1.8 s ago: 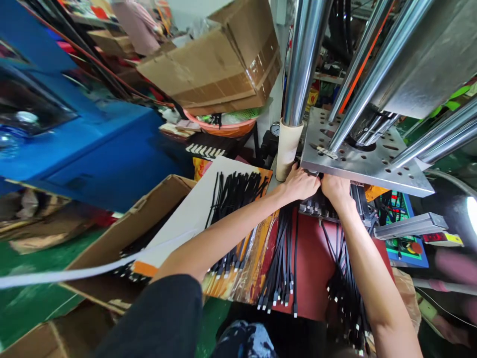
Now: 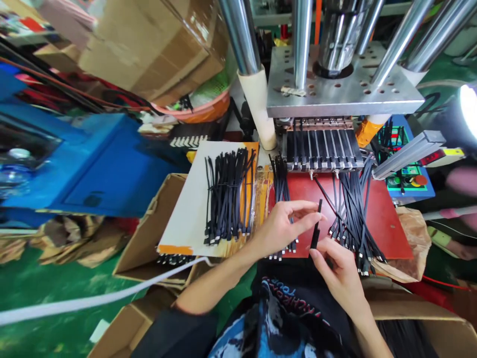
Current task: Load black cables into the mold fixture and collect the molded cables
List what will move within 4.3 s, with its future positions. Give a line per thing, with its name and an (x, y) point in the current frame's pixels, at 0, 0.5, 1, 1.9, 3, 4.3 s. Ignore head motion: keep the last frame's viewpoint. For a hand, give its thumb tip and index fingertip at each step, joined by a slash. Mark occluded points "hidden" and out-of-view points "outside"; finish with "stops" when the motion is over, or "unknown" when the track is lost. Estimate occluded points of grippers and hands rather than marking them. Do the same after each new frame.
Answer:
pair of black flat cables: (316, 232) (313, 238) (299, 150) (308, 149) (317, 146) (311, 144)
left hand: (321, 220)/(324, 211) (325, 224)/(327, 228) (299, 142)/(300, 144) (306, 174)/(313, 164) (309, 151)/(311, 138) (331, 272)/(336, 278)
right hand: (312, 252)/(313, 264) (316, 236)/(311, 239) (316, 205)/(332, 217) (309, 140)/(312, 143) (319, 147)/(313, 145) (331, 298)/(322, 272)

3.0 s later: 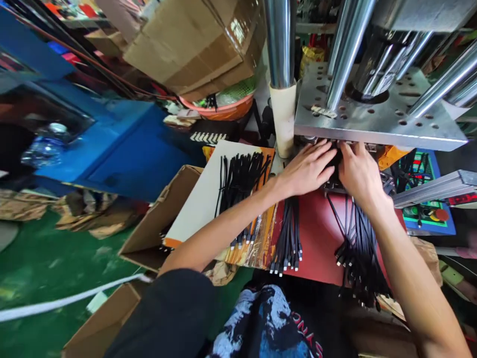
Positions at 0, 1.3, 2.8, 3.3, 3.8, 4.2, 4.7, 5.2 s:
pair of black flat cables: hidden (332, 281) (328, 221) (353, 168) (353, 171) (352, 170) stops
left hand: (329, 170)/(331, 156) (337, 306)/(339, 312) (343, 183)/(340, 190) (339, 175)/(350, 161) (345, 186)/(346, 184) (348, 203)/(351, 184) (353, 178)/(351, 157) (352, 148)/(350, 150)
right hand: (338, 167)/(332, 163) (332, 333)/(323, 300) (313, 257)/(317, 273) (349, 158)/(351, 167) (348, 158)/(346, 159) (347, 157)/(349, 162) (359, 163)/(349, 153) (360, 142)/(354, 138)

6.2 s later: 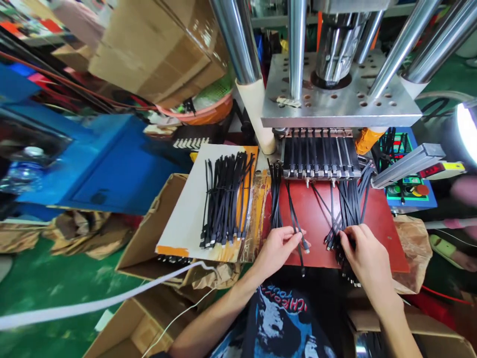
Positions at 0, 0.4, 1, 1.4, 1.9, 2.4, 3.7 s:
pair of black flat cables: (295, 221) (302, 222) (327, 244) (329, 241) (328, 239) (347, 156) (348, 158)
left hand: (305, 231)/(307, 237) (294, 233)/(296, 247) (319, 290)/(310, 310) (336, 235)/(337, 234) (345, 212)/(342, 219) (333, 141)/(332, 144) (343, 144)/(339, 137)
right hand: (342, 232)/(345, 237) (311, 254)/(315, 265) (324, 249)/(319, 254) (323, 253)/(326, 268) (323, 238)/(327, 253) (355, 160)/(366, 174) (350, 134)/(342, 130)

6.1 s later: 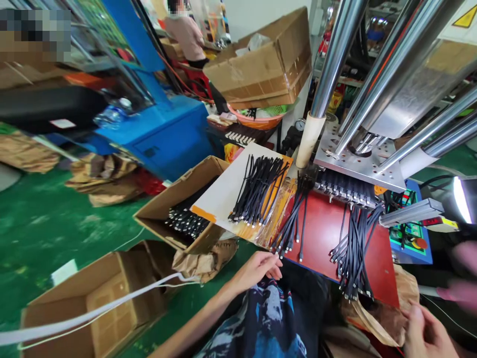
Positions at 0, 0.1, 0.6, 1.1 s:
left hand: (279, 253)/(282, 268) (282, 253)/(284, 268) (286, 259)/(285, 276) (284, 235)/(287, 244)
right hand: (416, 310)/(410, 308) (370, 283)/(365, 277) (292, 239)/(298, 237) (310, 240)/(306, 237)

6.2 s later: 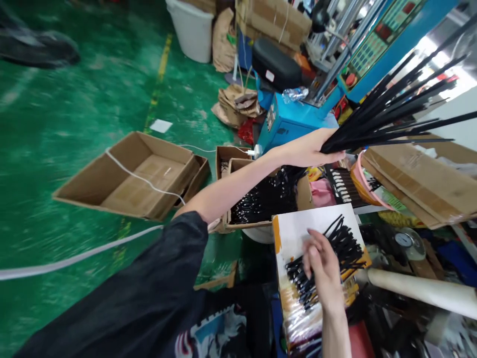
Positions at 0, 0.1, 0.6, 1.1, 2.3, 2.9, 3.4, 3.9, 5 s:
large bundle of black cables: (365, 124) (373, 121) (366, 124) (353, 119) outside (333, 345) (337, 344) (347, 357) (347, 357)
left hand: (346, 156)/(346, 153) (351, 157)/(349, 156) (345, 162)/(338, 163) (344, 159)/(336, 160) outside (369, 340)/(367, 316) (347, 345)/(352, 312) (355, 353)/(362, 329) outside
right hand: (312, 249)/(309, 235) (310, 216)/(296, 209) (314, 175)/(309, 174) (359, 176)/(351, 190) (358, 335)/(359, 322) outside outside outside outside

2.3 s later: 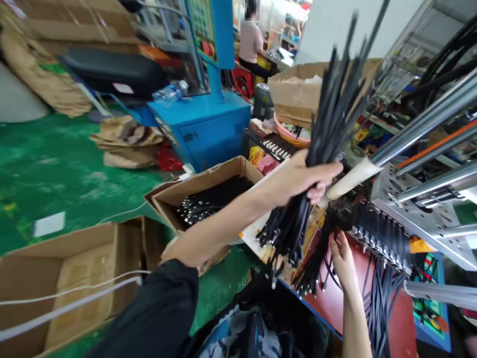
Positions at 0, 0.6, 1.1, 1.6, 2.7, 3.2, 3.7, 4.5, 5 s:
large bundle of black cables: (317, 164) (322, 259) (325, 255) (329, 258) stops
small bunch of molded black cables: hidden hidden hidden (378, 230) (383, 318) (396, 324) (364, 342) (311, 219) hidden
left hand: (348, 173)/(332, 174) (340, 236)/(336, 223) (329, 251)/(326, 229) (327, 252)/(329, 234) outside/(387, 357) unknown
right hand: (331, 240)/(334, 231) (337, 275)/(332, 267) (394, 248)/(387, 240) (398, 220)/(388, 214) (411, 309)/(402, 309) (411, 303)/(399, 303) outside (322, 200)/(311, 206) unknown

